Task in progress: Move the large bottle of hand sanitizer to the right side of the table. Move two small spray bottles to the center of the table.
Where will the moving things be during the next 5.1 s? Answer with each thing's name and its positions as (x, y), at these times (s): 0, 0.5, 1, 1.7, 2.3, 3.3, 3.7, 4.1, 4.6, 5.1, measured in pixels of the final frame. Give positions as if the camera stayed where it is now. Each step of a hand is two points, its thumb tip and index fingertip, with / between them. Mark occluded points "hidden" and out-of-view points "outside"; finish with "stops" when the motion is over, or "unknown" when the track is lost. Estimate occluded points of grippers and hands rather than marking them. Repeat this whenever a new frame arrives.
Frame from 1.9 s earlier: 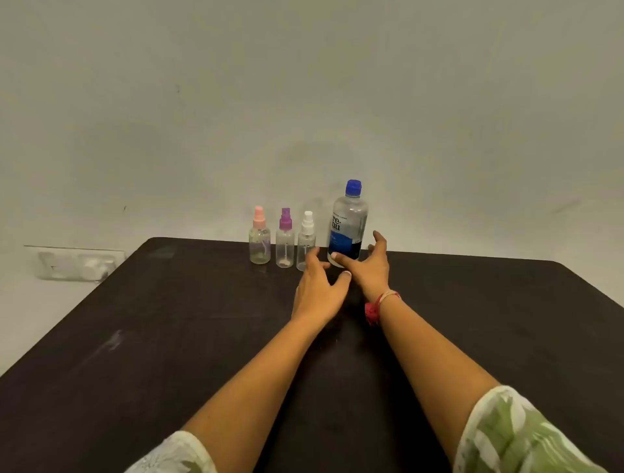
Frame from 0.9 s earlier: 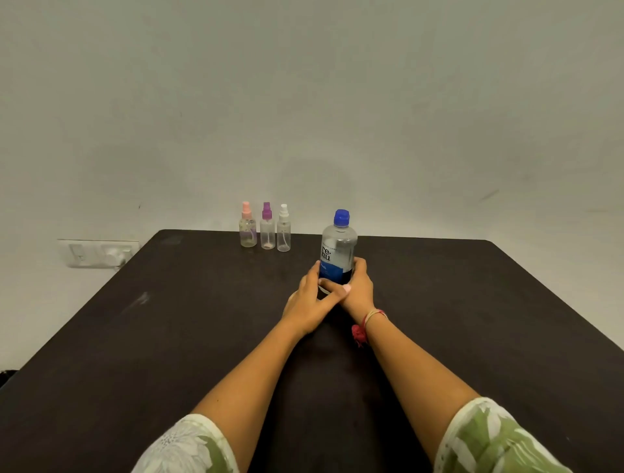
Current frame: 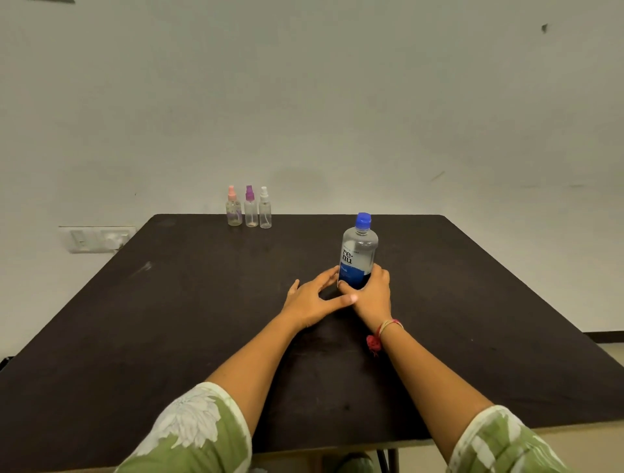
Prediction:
small spray bottle with purple top: (251, 211) (251, 211) (251, 211) (251, 211) (251, 211) (248, 224) (252, 248) (260, 267) (272, 274) (279, 270)
small clear spray bottle with white top: (265, 212) (265, 212) (265, 212) (265, 212) (266, 210) (264, 228) (269, 250) (280, 273) (298, 275) (306, 271)
white spray nozzle with tube: (264, 194) (264, 194) (264, 194) (264, 194) (264, 194) (261, 212) (268, 233) (280, 255) (298, 253) (306, 251)
left hand: (357, 293)/(340, 264) (357, 297)/(340, 263) (307, 270)/(287, 257) (257, 237)/(244, 229) (251, 227)/(239, 223) (260, 225)/(248, 214) (260, 253)/(255, 244) (271, 275)/(262, 265) (282, 293)/(269, 278) (291, 283)/(276, 276)
right hand: (338, 282)/(361, 265) (342, 280)/(374, 263) (298, 307)/(301, 295) (265, 238)/(285, 226) (248, 221)/(269, 200) (252, 238)/(255, 225) (253, 264)/(260, 247) (270, 288)/(279, 276) (290, 288)/(307, 272) (298, 284)/(317, 269)

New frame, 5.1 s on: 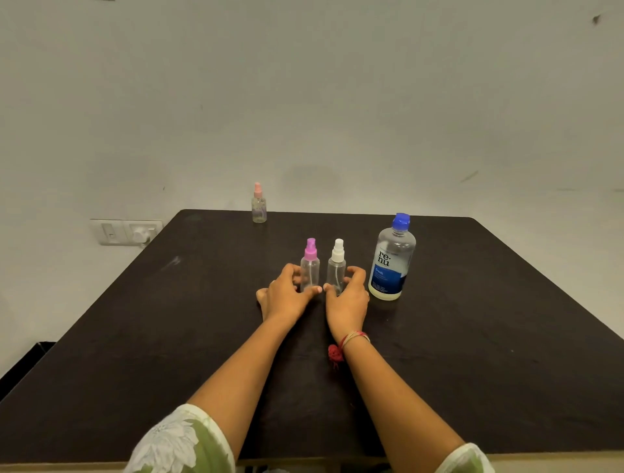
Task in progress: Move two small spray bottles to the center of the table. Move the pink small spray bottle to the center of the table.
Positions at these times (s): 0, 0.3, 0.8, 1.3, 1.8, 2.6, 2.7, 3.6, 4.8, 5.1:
small spray bottle with pink top: (258, 207) (258, 207) (258, 207) (258, 207) (258, 207) (259, 205) (257, 205) (243, 250) (281, 279) (287, 275)
left hand: (320, 283)/(306, 275) (322, 287)/(300, 267) (321, 288)/(298, 265) (266, 277)/(255, 262) (242, 237)/(242, 236) (263, 211)/(257, 205) (262, 214)/(259, 211) (254, 269)/(240, 263) (284, 291)/(275, 278) (279, 288)/(273, 276)
right hand: (328, 284)/(346, 269) (330, 285)/(350, 266) (330, 287)/(354, 268) (271, 307)/(278, 290) (256, 259)/(263, 241) (249, 228)/(272, 202) (249, 228)/(269, 203) (249, 277)/(253, 255) (276, 322)/(291, 276) (275, 323)/(285, 276)

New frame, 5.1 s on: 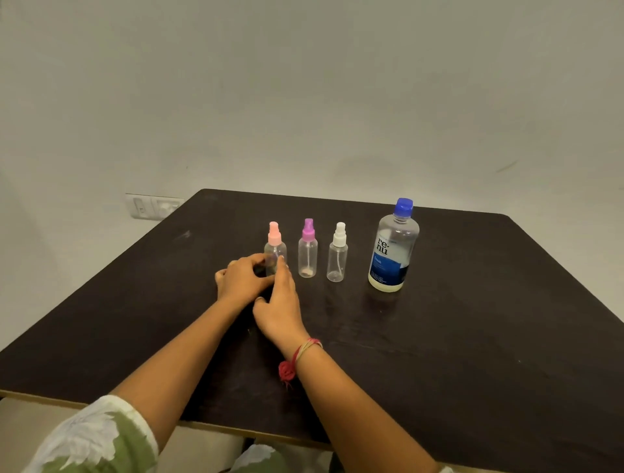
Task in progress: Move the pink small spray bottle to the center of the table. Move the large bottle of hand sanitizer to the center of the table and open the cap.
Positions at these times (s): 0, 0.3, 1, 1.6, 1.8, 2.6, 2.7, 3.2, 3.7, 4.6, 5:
large clear bottle with blue label: (393, 251) (393, 251) (393, 251) (393, 251) (393, 251) (343, 276) (325, 276) (317, 277) (321, 276) (331, 274) (331, 275)
blue bottle cap: (404, 207) (404, 207) (404, 207) (404, 207) (404, 207) (351, 226) (330, 228) (325, 228) (324, 227) (338, 226) (338, 227)
left hand: (275, 269)/(272, 256) (282, 274)/(268, 254) (278, 268)/(265, 248) (289, 263)/(279, 246) (306, 275)/(301, 258) (332, 318)/(319, 264) (329, 320)/(315, 262) (332, 312)/(313, 252) (336, 311)/(314, 262) (351, 281)/(334, 229) (351, 285)/(333, 231)
right hand: (262, 301)/(279, 256) (268, 297)/(288, 256) (271, 289)/(276, 265) (363, 255)/(420, 249) (359, 255)/(432, 259) (313, 297)/(349, 269) (298, 304)/(331, 268) (282, 239)/(315, 212) (307, 232)/(327, 224) (323, 228)/(340, 217) (336, 234)/(332, 216)

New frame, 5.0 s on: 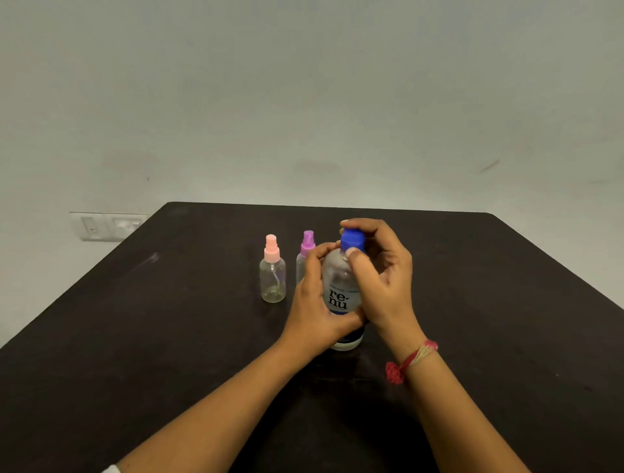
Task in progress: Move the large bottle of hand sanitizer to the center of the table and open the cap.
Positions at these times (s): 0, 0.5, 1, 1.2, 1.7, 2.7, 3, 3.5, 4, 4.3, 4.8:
blue bottle cap: (353, 240) (353, 238) (354, 239) (355, 237) (352, 236) (352, 238) (351, 237) (350, 241) (350, 239) (350, 237) (447, 250)
right hand: (351, 249)/(344, 227) (346, 238)/(357, 217) (337, 240)/(346, 228) (352, 240)/(355, 212) (348, 237)/(358, 211) (337, 238)/(348, 213) (345, 239)/(359, 203) (354, 242)/(377, 194) (346, 241)/(379, 187) (346, 238)/(367, 202) (432, 247)/(449, 234)

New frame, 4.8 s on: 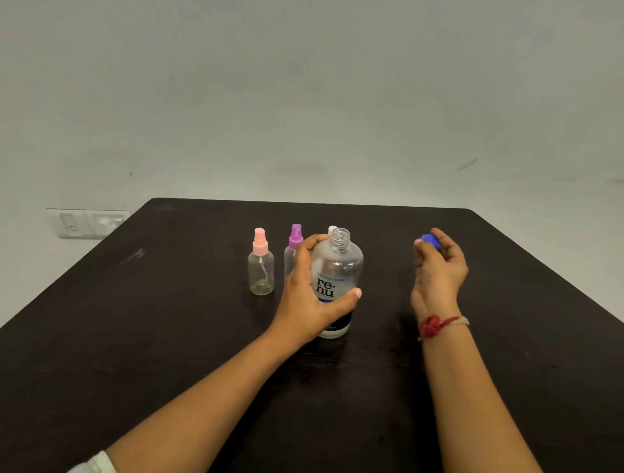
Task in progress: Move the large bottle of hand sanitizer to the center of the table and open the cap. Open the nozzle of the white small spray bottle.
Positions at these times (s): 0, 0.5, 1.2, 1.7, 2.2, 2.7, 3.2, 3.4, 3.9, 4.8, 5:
large clear bottle with blue label: (334, 284) (335, 286) (340, 285) (356, 283) (372, 271) (383, 250) (387, 245) stops
blue bottle cap: (429, 241) (396, 264) (389, 271) hidden hidden hidden hidden hidden hidden hidden hidden
small clear spray bottle with white top: hidden hidden hidden (328, 268) (328, 268) (328, 268) (328, 268) (328, 268) (326, 271) (323, 287) (322, 287)
white spray nozzle with tube: (331, 229) (331, 229) (331, 229) (331, 229) (331, 229) (331, 229) (331, 229) (331, 229) (332, 243) (324, 261) (321, 260)
left hand: (361, 291)/(334, 237) (361, 292)/(335, 237) (368, 291)/(333, 236) (369, 295)/(326, 233) (351, 292)/(331, 240) (346, 287)/(328, 245) (337, 282)/(325, 242) (333, 281)/(320, 240) (331, 282)/(319, 243) (331, 285)/(316, 273) (332, 285)/(319, 271)
right hand: (415, 240)/(431, 228) (387, 268)/(389, 251) (390, 231)/(401, 225) (348, 285)/(343, 236) (354, 281)/(365, 240) (366, 258)/(398, 224) (324, 253)/(337, 234) (321, 253)/(344, 229) (322, 256)/(331, 231) (310, 274)/(322, 264) (312, 271)/(311, 257)

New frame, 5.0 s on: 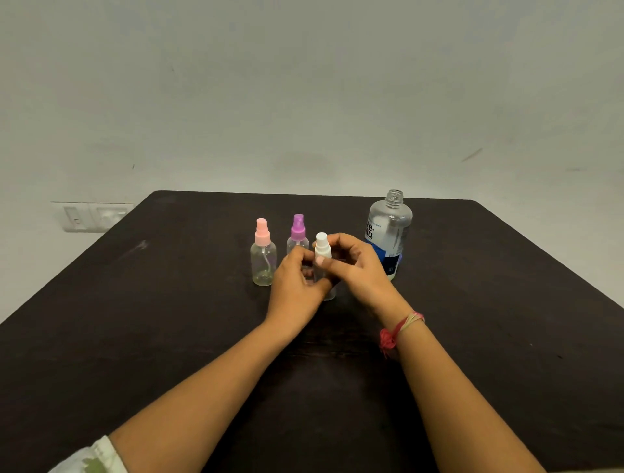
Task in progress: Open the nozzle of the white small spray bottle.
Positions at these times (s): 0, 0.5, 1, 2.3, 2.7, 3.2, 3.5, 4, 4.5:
white spray nozzle with tube: (322, 245) (330, 243) (331, 243) (330, 242) (332, 238) (333, 232) (359, 213) (392, 203) (361, 230)
left hand: (334, 274)/(321, 261) (338, 275)/(325, 263) (337, 280)/(326, 265) (344, 277)/(330, 259) (342, 277)/(327, 263) (343, 277)/(328, 262) (348, 276)/(331, 263) (350, 275)/(329, 262) (343, 274)/(331, 258)
right hand: (313, 261)/(313, 247) (315, 252)/(323, 225) (313, 254)/(332, 233) (329, 255)/(322, 230) (320, 253)/(331, 224) (322, 246)/(335, 213) (349, 220)/(363, 199) (381, 205)/(406, 188) (353, 234)/(363, 225)

